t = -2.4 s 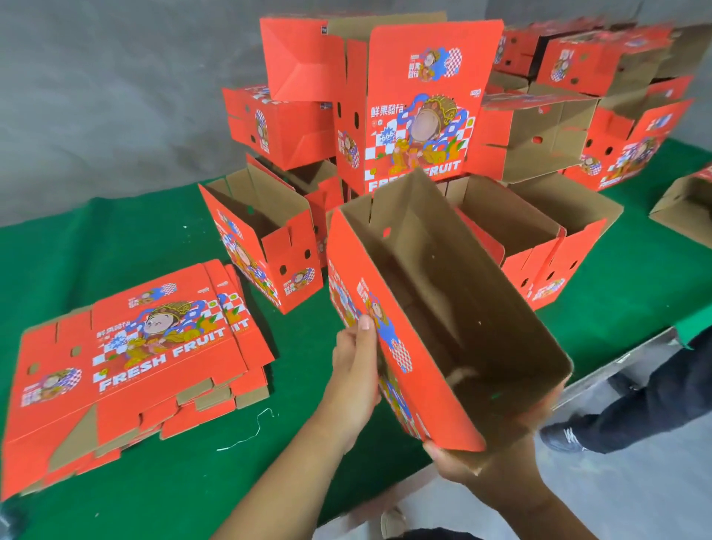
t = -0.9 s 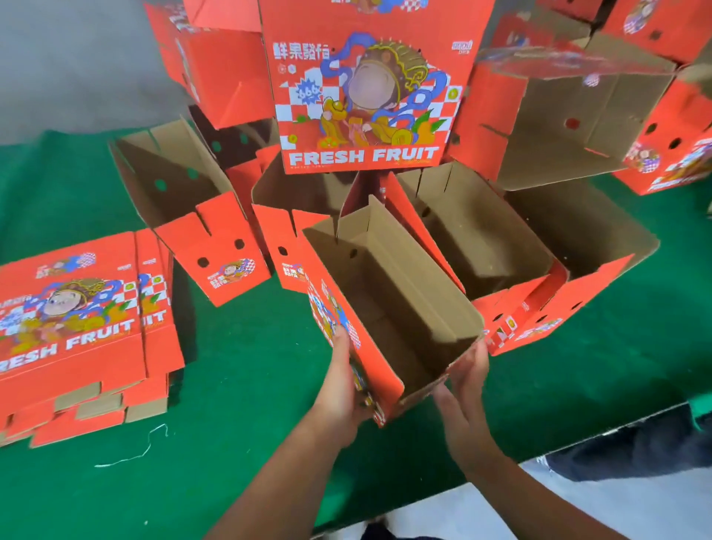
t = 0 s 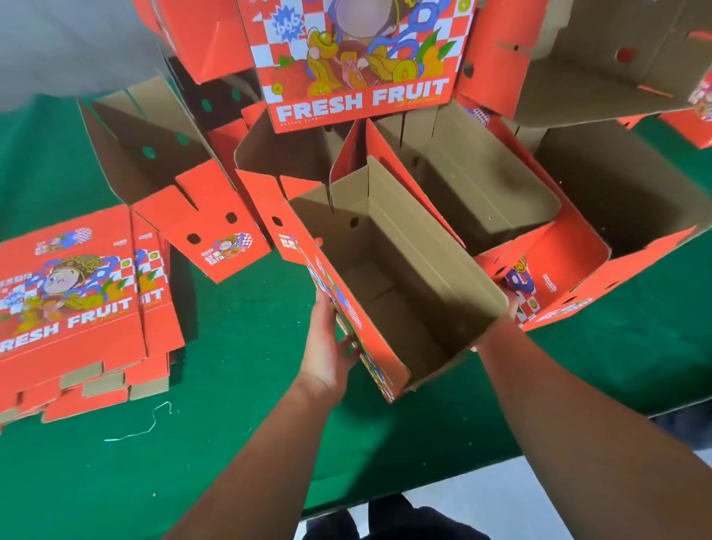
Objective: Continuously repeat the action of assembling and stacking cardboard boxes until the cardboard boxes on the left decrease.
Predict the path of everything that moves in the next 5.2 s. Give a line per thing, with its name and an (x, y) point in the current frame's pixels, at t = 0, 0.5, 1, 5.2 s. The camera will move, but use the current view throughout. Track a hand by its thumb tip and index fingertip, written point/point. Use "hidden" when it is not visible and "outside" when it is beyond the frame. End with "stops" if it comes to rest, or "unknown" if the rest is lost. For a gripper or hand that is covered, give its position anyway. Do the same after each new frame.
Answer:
red fruit box: (395, 284) (398, 279) (402, 274) (492, 241)
red fruit box: (467, 200) (468, 196) (469, 192) (654, 207)
red fruit box: (612, 217) (612, 217) (613, 194) outside
red fruit box: (590, 61) (590, 61) (590, 61) (685, 25)

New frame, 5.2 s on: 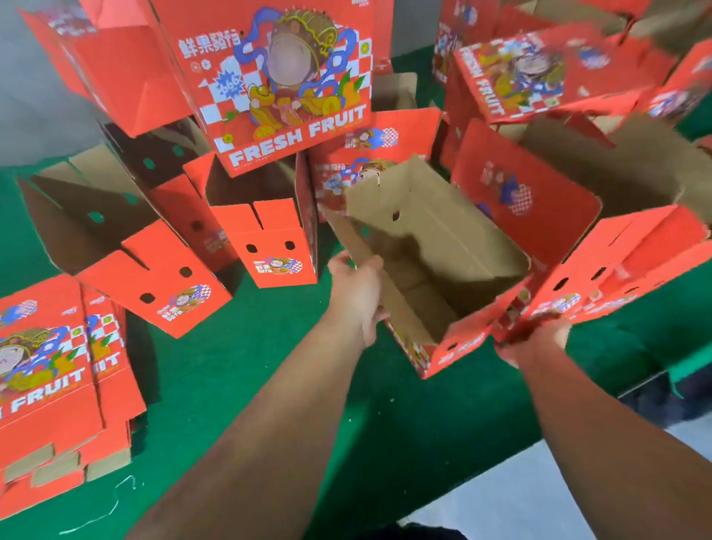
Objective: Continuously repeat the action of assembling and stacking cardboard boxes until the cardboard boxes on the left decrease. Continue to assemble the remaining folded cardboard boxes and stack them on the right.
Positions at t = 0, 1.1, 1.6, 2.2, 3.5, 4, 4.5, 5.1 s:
red fruit box: (428, 267) (471, 250) stops
red fruit box: (567, 217) hidden hidden hidden (376, 250) stops
red fruit box: (545, 78) hidden hidden hidden (394, 95) stops
red fruit carton: (42, 373) (42, 373) (75, 381) (131, 341) (230, 330) (185, 309) (212, 295) (258, 303)
left hand: (394, 250)/(374, 245) (104, 447)/(106, 433) outside outside (23, 419)/outside (124, 417)/(128, 388) (186, 375)/(187, 358) outside/(56, 351)
right hand: (526, 319)/(515, 310) (134, 423)/(135, 413) (49, 419)/(98, 399) (80, 353)/(70, 341) outside (119, 490)/(112, 409) (204, 376)/(193, 357) (289, 281)/(297, 212)

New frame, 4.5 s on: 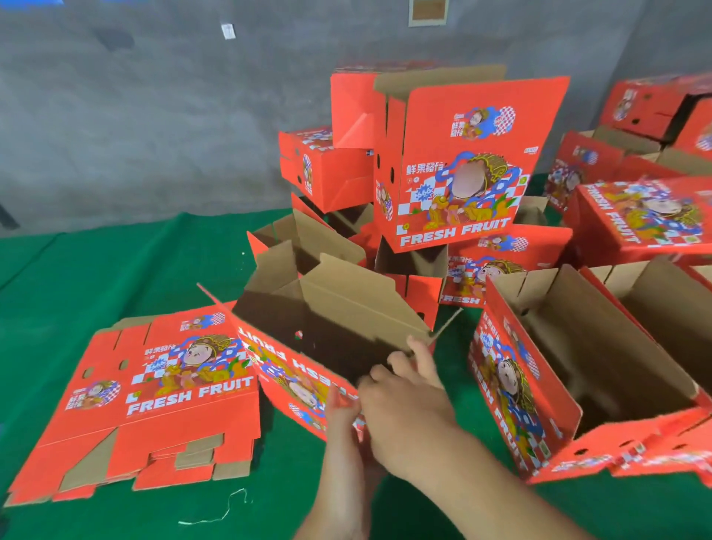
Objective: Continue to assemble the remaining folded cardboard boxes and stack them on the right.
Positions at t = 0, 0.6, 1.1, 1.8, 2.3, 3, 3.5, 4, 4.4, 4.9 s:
red fruit carton: (323, 345) (361, 359) (372, 368) (375, 385) (369, 379) (380, 405) (402, 411) (374, 361) (314, 314) (265, 216)
left hand: (371, 397)/(374, 383) (264, 357)/(278, 352) (269, 371)/(282, 394) (294, 399)/(296, 356) (320, 350)/(309, 331) (354, 390)/(313, 353) (308, 356)/(329, 350) (288, 398)/(297, 399) (253, 356)/(263, 348) (270, 231)/(287, 242)
right hand: (382, 403)/(368, 385) (466, 342)/(482, 290) (460, 347)/(438, 368) (466, 397)/(457, 341) (445, 395)/(436, 354) (392, 380)/(412, 326) unknown

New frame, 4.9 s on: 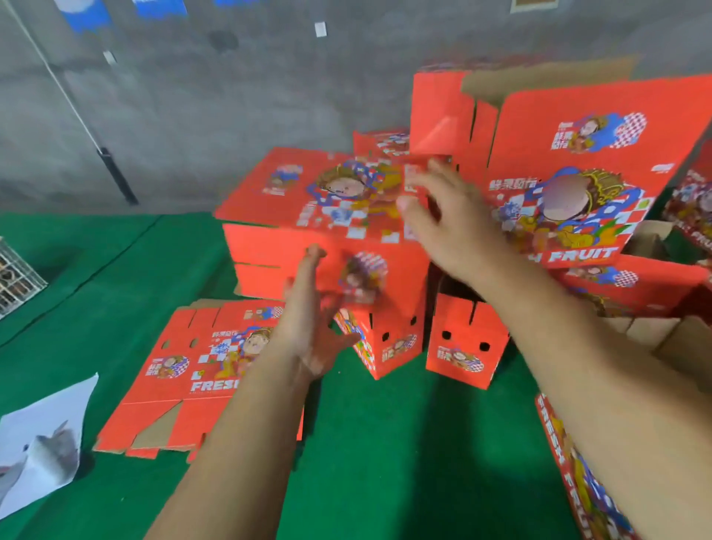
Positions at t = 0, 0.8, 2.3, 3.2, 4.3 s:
red fruit carton: (328, 228) (380, 233) stops
red fruit carton: (200, 373) (200, 373) (262, 406) (310, 408) (400, 455)
left hand: (329, 248)/(346, 258) (329, 419)/(327, 400) (214, 511)/(174, 482) (301, 456)/(246, 410) (338, 440)/(327, 406)
right hand: (403, 201)/(406, 185) (326, 455)/(339, 400) (385, 423)/(375, 422) (393, 408)/(401, 394) (474, 455)/(465, 420)

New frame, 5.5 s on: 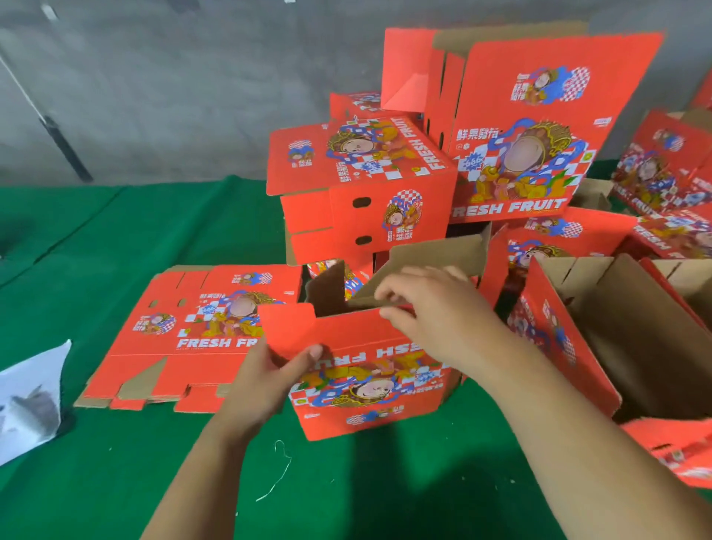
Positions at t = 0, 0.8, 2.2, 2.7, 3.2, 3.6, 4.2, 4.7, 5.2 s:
red fruit carton: (373, 345) (378, 327) (358, 331) (359, 326) (359, 339) (365, 361) (466, 360) (453, 365) (450, 375)
left hand: (320, 351)/(316, 339) (304, 353)/(321, 334) (303, 331)/(300, 301) (324, 304)/(301, 282) (323, 310)/(308, 312) (341, 340)/(304, 302) (385, 324)/(382, 299) (414, 377)/(392, 364) (385, 385)/(339, 343)
right hand: (378, 308)/(378, 299) (430, 317)/(430, 310) (437, 327)/(430, 274) (417, 321)/(410, 290) (392, 301)/(415, 275) (389, 331)/(422, 285) (552, 358)/(524, 344) (557, 434)/(557, 358) (540, 416)/(547, 381)

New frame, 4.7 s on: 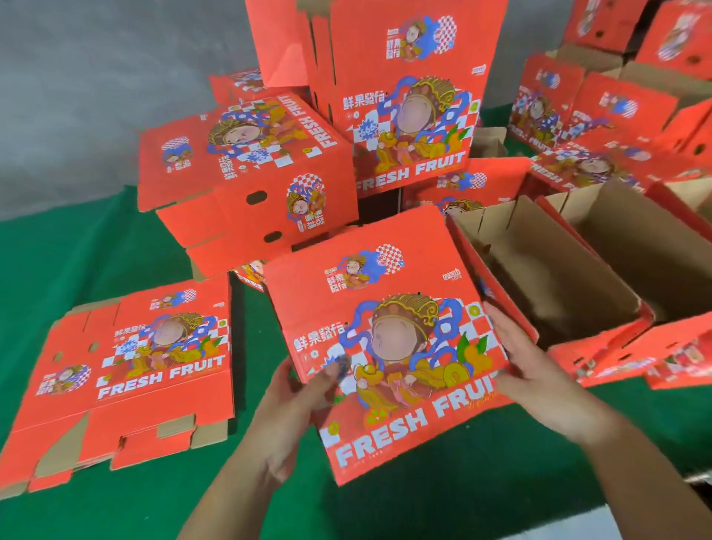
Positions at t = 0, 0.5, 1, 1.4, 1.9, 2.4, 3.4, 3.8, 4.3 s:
red fruit box: (545, 284) (545, 284) (545, 284) (545, 284) (570, 228) (562, 211) (659, 228) (624, 229) hidden
red fruit carton: (389, 340) (395, 345) (404, 301) (444, 295) (465, 269) (473, 246) (543, 238) (523, 276) (506, 275)
left hand: (344, 368)/(328, 356) (326, 379)/(275, 347) (380, 364)/(351, 329) (413, 307)/(416, 305) (429, 289)/(433, 288) (436, 295)/(449, 272) (484, 300)/(488, 297) (458, 284)/(484, 308) (326, 363)/(331, 354)
right hand: (490, 378)/(477, 310) (477, 362)/(477, 328) (453, 322)/(459, 284) (533, 395)/(508, 398) (527, 325)/(513, 332) (555, 323)/(525, 321) (579, 342)/(561, 332) (472, 362)/(468, 369) (338, 355)/(331, 357)

